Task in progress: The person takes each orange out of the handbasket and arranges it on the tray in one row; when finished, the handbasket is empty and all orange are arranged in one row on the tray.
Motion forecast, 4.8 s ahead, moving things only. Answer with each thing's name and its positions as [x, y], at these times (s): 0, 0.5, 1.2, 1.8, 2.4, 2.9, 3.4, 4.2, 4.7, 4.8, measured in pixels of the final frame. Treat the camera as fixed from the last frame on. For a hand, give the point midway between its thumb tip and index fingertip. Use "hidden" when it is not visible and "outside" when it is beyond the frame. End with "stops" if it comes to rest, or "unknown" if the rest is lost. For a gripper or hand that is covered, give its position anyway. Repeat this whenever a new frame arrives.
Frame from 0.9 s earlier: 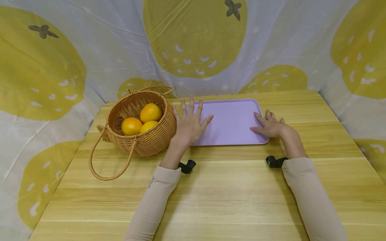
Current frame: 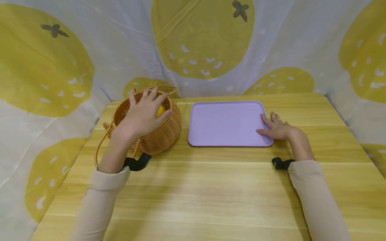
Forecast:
orange: [159, 111] [159, 111] [159, 111] [159, 111] [156, 113] [155, 113] [153, 115] [151, 115] [151, 111] [150, 110]
left hand: [166, 101] [139, 101] [146, 105] [153, 108] [155, 109] [154, 110] [154, 113] [153, 113] [152, 110] [152, 109]

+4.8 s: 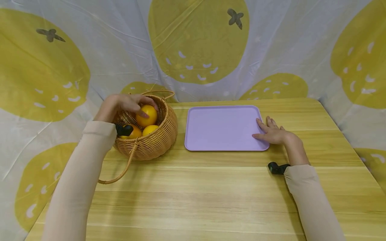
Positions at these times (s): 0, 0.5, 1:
orange: [147, 115] [143, 112] [143, 96]
left hand: [149, 114] [145, 110] [144, 93]

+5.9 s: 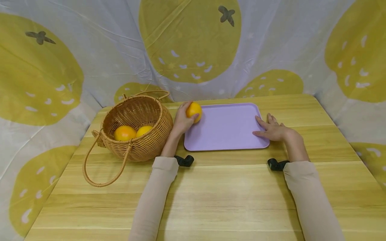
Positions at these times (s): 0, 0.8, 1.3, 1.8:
orange: [193, 112] [193, 114] [221, 114] [221, 114]
left hand: [192, 107] [192, 107] [199, 93] [171, 73]

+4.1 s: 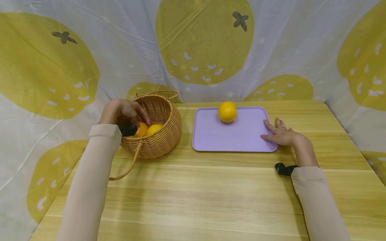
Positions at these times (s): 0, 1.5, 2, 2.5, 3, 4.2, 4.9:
orange: [140, 130] [148, 123] [149, 123] [150, 122] [149, 119] [177, 87] [202, 105]
left hand: [142, 126] [149, 119] [150, 120] [151, 120] [151, 115] [180, 80] [203, 98]

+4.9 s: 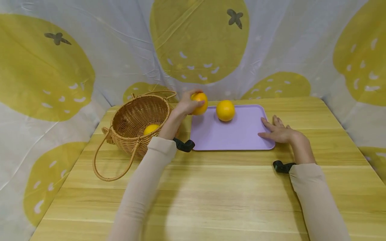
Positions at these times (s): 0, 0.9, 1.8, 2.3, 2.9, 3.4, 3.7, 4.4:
orange: [198, 104] [203, 112] [203, 111] [203, 111] [203, 111] [203, 110] [200, 109] [199, 109]
left hand: [200, 97] [203, 106] [201, 105] [201, 105] [201, 105] [201, 105] [200, 102] unknown

